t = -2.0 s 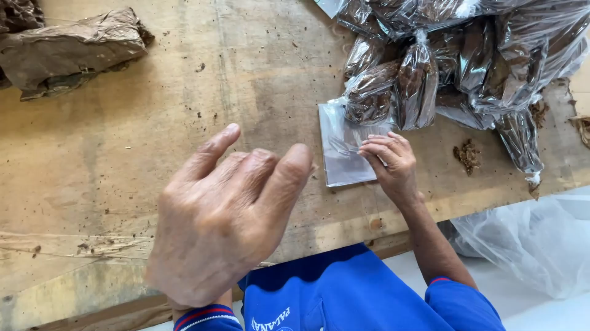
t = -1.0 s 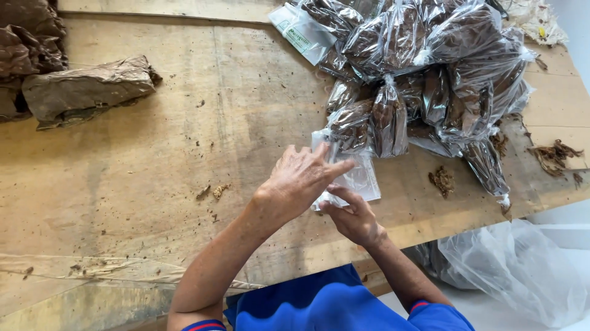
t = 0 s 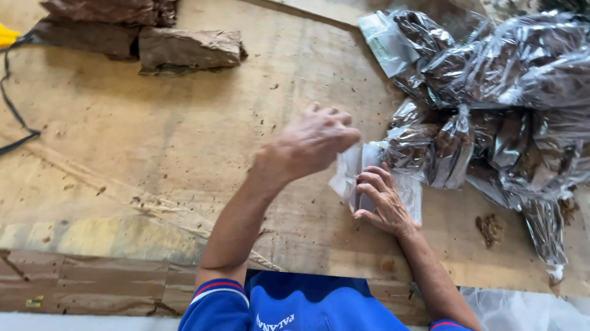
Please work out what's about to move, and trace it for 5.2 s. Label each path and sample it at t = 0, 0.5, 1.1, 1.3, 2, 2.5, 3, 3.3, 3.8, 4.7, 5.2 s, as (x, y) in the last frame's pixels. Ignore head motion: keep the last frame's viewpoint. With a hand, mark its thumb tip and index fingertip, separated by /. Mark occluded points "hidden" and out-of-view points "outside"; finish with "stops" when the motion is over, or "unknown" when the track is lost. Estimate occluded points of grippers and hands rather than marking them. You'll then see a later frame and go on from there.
clear plastic bag: (348, 175) (358, 153) (344, 115) (346, 113) (340, 117) (297, 92) (279, 85) (277, 114) (301, 113) (312, 140) (265, 156)
clear plastic bag: hidden hidden hidden hidden (383, 128) (374, 152) (458, 143) (361, 154) (364, 171) stops
left hand: (331, 155)/(339, 152) (337, 111)/(336, 109) (295, 62)/(282, 84) (304, 64)/(291, 90) (304, 77)/(297, 80) (225, 33)/(226, 31) (218, 53)/(195, 51) (246, 61)/(233, 64) (277, 123)/(280, 127) (270, 163)/(275, 173) (342, 155)/(349, 141)
right hand: (353, 220)/(356, 190) (341, 192)/(358, 176) (436, 158)/(427, 147) (396, 172)/(392, 167) (423, 163)/(426, 171) (448, 172)/(446, 177) (524, 194)/(528, 192) (334, 199)/(326, 190) (348, 190)/(362, 159) (381, 167)/(364, 152) (380, 186)/(368, 191)

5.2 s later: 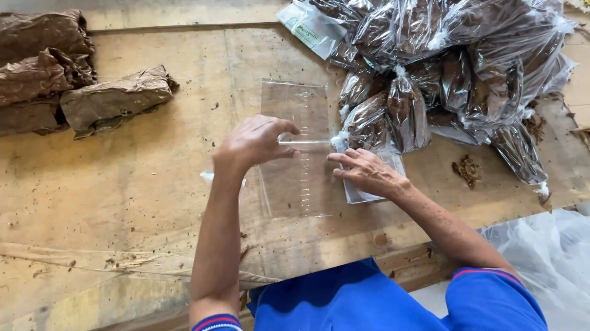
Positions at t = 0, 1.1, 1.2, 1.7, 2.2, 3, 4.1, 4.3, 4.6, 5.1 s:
clear plastic bag: (221, 177) (279, 139) (260, 140) (190, 113) (252, 125) (305, 110) (303, 128) (305, 128) (310, 136) (311, 147)
left hand: (293, 152)/(297, 135) (245, 45)/(251, 19) (185, 47)/(196, 25) (36, 71)/(24, 45) (277, 85)/(271, 84) (295, 54)/(292, 71) (317, 79)/(316, 80) (308, 70)/(308, 85) (318, 81)/(308, 96) (313, 102)/(301, 102)
right hand: (345, 167)/(336, 175) (298, 153)/(296, 97) (279, 149)/(261, 119) (278, 118)/(277, 117) (281, 84)/(282, 74) (311, 65)/(319, 78) (299, 112)/(306, 109) (300, 109)/(308, 114) (301, 115)/(302, 110) (315, 128)/(324, 121)

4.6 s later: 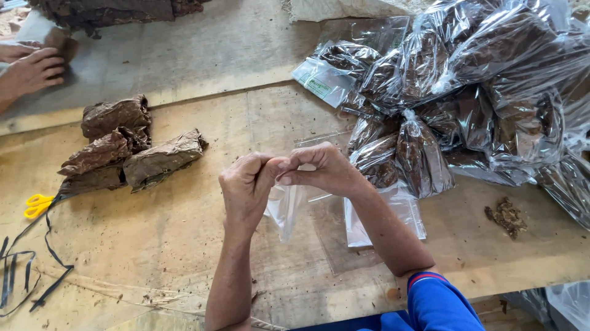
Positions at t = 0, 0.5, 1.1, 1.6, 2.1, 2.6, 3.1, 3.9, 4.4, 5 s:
clear plastic bag: (286, 204) (285, 215) (291, 218) (294, 212) (289, 212) (283, 198) (289, 198) (297, 225) (299, 193) (304, 187)
left hand: (287, 158)/(283, 169) (285, 175)/(277, 174) (285, 175)/(278, 173) (286, 178)/(274, 158) (279, 179)/(254, 197) (268, 164)/(262, 165) (276, 161)/(269, 158) (286, 194)/(283, 189) (297, 172)/(284, 162) (285, 173)/(276, 167)
right hand: (280, 185)/(281, 179) (288, 197)/(300, 189) (294, 189)/(285, 181) (292, 175)/(292, 172) (288, 177)/(303, 175) (300, 173)/(294, 152) (299, 166)/(295, 154) (295, 203)/(294, 197) (292, 166)/(299, 164) (300, 169)/(300, 168)

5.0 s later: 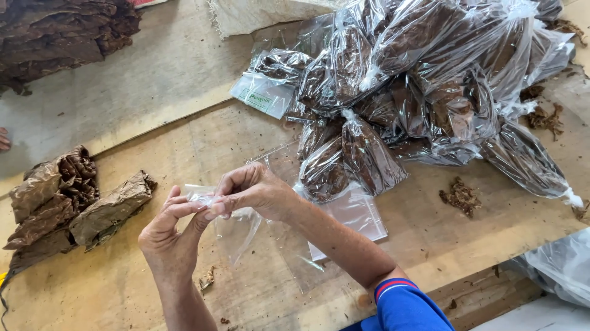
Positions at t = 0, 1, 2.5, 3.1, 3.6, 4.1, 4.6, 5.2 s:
clear plastic bag: (230, 222) (204, 233) (232, 235) (236, 236) (237, 247) (213, 220) (202, 209) (216, 192)
left hand: (212, 211)/(200, 207) (202, 201)/(201, 203) (209, 193)/(204, 195) (214, 200)/(205, 202) (202, 204)/(197, 209) (180, 205)/(183, 201) (229, 194)/(205, 195) (205, 196)/(202, 196)
right hand: (216, 209)/(219, 206) (216, 192)/(222, 189) (214, 208)/(218, 200) (218, 185)/(220, 186) (231, 167)/(228, 172) (221, 176)/(224, 181) (217, 169)/(213, 178) (233, 154)/(245, 138)

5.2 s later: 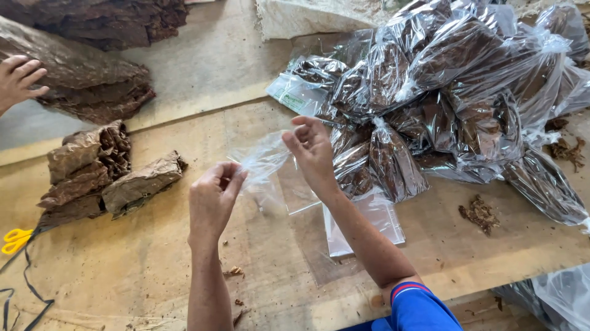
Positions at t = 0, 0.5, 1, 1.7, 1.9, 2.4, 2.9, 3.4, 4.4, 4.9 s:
folded tobacco leaf bundle: (144, 184) (144, 184) (144, 184) (144, 184) (144, 184) (144, 184) (144, 184) (144, 184) (162, 190) (172, 203)
clear plastic bag: (263, 167) (245, 165) (284, 142) (295, 131) (307, 136) (299, 150) (291, 194) (255, 187) stops
left hand: (246, 173)/(242, 172) (254, 179)/(255, 171) (286, 180)/(286, 178) (311, 203)/(311, 201) (332, 214)/(332, 210) (322, 233)/(325, 227) (242, 149)/(254, 147) (157, 144)/(159, 136) (172, 190)/(168, 180) (173, 209)/(164, 205)
right hand: (281, 135)/(292, 124) (249, 183)/(247, 183) (290, 134)/(295, 155) (290, 120)/(305, 75) (312, 73)/(286, 79) (317, 91)/(282, 77) (285, 153)/(255, 144) (296, 266)/(282, 263) (292, 246)/(283, 242) (284, 223)/(278, 225)

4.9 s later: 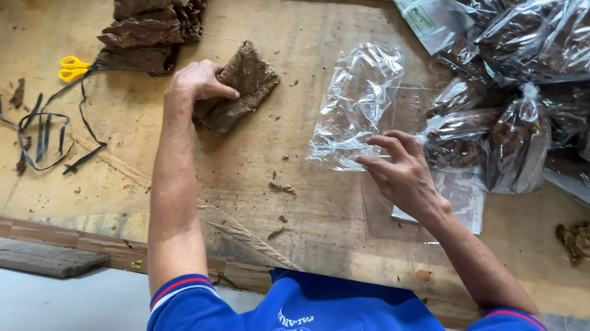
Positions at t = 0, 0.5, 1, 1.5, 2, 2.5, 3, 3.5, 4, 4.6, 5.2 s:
folded tobacco leaf bundle: (236, 87) (246, 129) (307, 204) (319, 202) (331, 188) (326, 189) (333, 178) (310, 157) (316, 150) (333, 157) (337, 159)
clear plastic bag: (355, 108) (358, 109) (355, 112) (381, 125) (394, 120) (386, 112) (373, 109) (325, 98) (347, 118) (359, 123) (350, 133)
left hand: (237, 96)/(226, 87) (264, 153)/(254, 110) (308, 209)/(317, 180) (327, 190)/(325, 173) (271, 164)/(302, 170) (313, 195)/(313, 188) (316, 193)/(311, 172) (292, 184)/(291, 170) (301, 167)/(303, 161) (324, 189)/(316, 172) (325, 177)/(320, 164)
right hand: (365, 160)/(359, 159) (348, 138)/(332, 132) (362, 160)/(327, 140) (359, 175)/(345, 169) (359, 182)/(356, 172) (327, 149)/(332, 145) (325, 160)/(323, 162) (348, 158)/(353, 141) (338, 182)/(337, 184) (310, 171)/(310, 155) (329, 192)/(330, 185)

